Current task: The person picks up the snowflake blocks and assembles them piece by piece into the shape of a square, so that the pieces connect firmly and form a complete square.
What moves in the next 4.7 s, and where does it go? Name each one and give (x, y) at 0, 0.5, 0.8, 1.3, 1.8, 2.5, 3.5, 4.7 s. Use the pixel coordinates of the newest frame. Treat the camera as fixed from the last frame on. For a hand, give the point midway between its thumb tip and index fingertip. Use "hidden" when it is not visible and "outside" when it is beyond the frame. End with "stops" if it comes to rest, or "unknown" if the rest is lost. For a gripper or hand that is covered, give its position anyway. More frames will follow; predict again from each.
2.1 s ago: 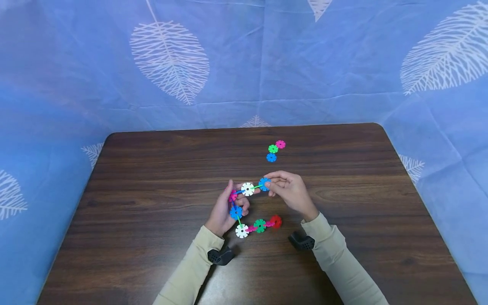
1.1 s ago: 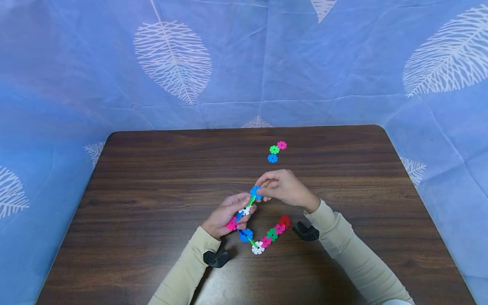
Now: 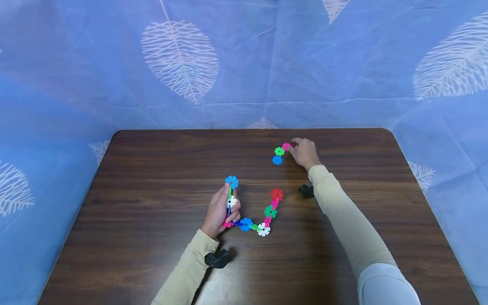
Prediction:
pink snowflake block: (287, 147) (287, 147) (292, 149) (296, 153) (291, 160) (261, 181) (257, 188) (244, 188)
left hand: (237, 191) (239, 190) (239, 190) (239, 189) (242, 185) (247, 188) (251, 192) (248, 187)
right hand: (296, 144) (294, 146) (298, 148) (304, 150) (299, 158) (270, 185) (261, 192) (292, 165)

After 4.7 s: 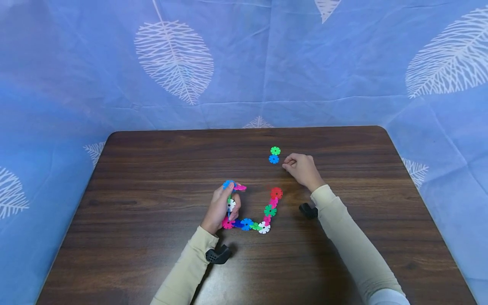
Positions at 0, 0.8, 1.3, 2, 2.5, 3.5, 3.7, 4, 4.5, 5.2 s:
blue snowflake block: (274, 159) (275, 159) (277, 161) (285, 165) (273, 175) (251, 188) (250, 188) (251, 187) (247, 186) (243, 186)
right hand: (288, 164) (281, 159) (286, 160) (292, 164) (281, 173) (258, 187) (258, 187) (258, 187) (273, 165) (281, 150)

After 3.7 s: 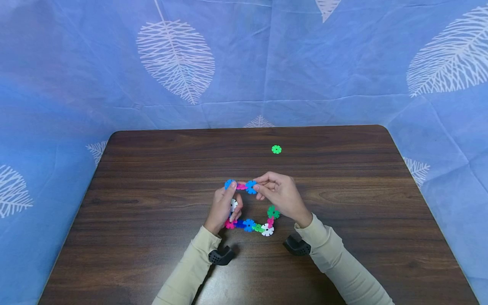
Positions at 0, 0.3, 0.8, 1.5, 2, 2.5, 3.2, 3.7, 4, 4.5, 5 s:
green snowflake block: (276, 149) (276, 149) (276, 149) (276, 149) (280, 149) (286, 153) (274, 166) (261, 179) stops
left hand: (247, 183) (249, 183) (243, 183) (239, 182) (239, 181) (236, 191) (240, 180) (242, 177) (242, 177) (243, 178) (246, 179)
right hand: (259, 185) (258, 185) (274, 164) (282, 149) (285, 149) (293, 151) (282, 167) (268, 181) stops

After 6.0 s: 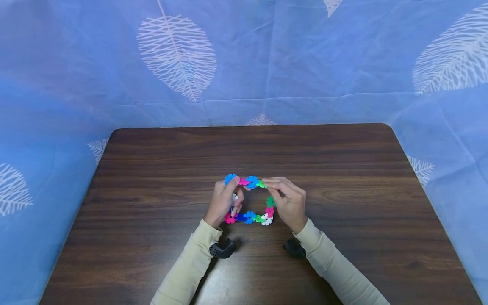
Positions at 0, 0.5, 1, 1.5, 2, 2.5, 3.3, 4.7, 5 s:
pink snowflake block: (243, 181) (245, 182) (233, 177) (236, 180) (238, 181) (237, 180) (238, 183) (243, 184) (244, 184)
blue snowflake block: (252, 182) (254, 182) (243, 177) (247, 179) (248, 180) (248, 180) (248, 182) (252, 183) (254, 183)
left hand: (249, 185) (251, 186) (240, 180) (243, 183) (245, 183) (245, 183) (240, 192) (250, 181) (251, 180)
right hand: (270, 185) (270, 185) (289, 178) (278, 180) (277, 182) stops

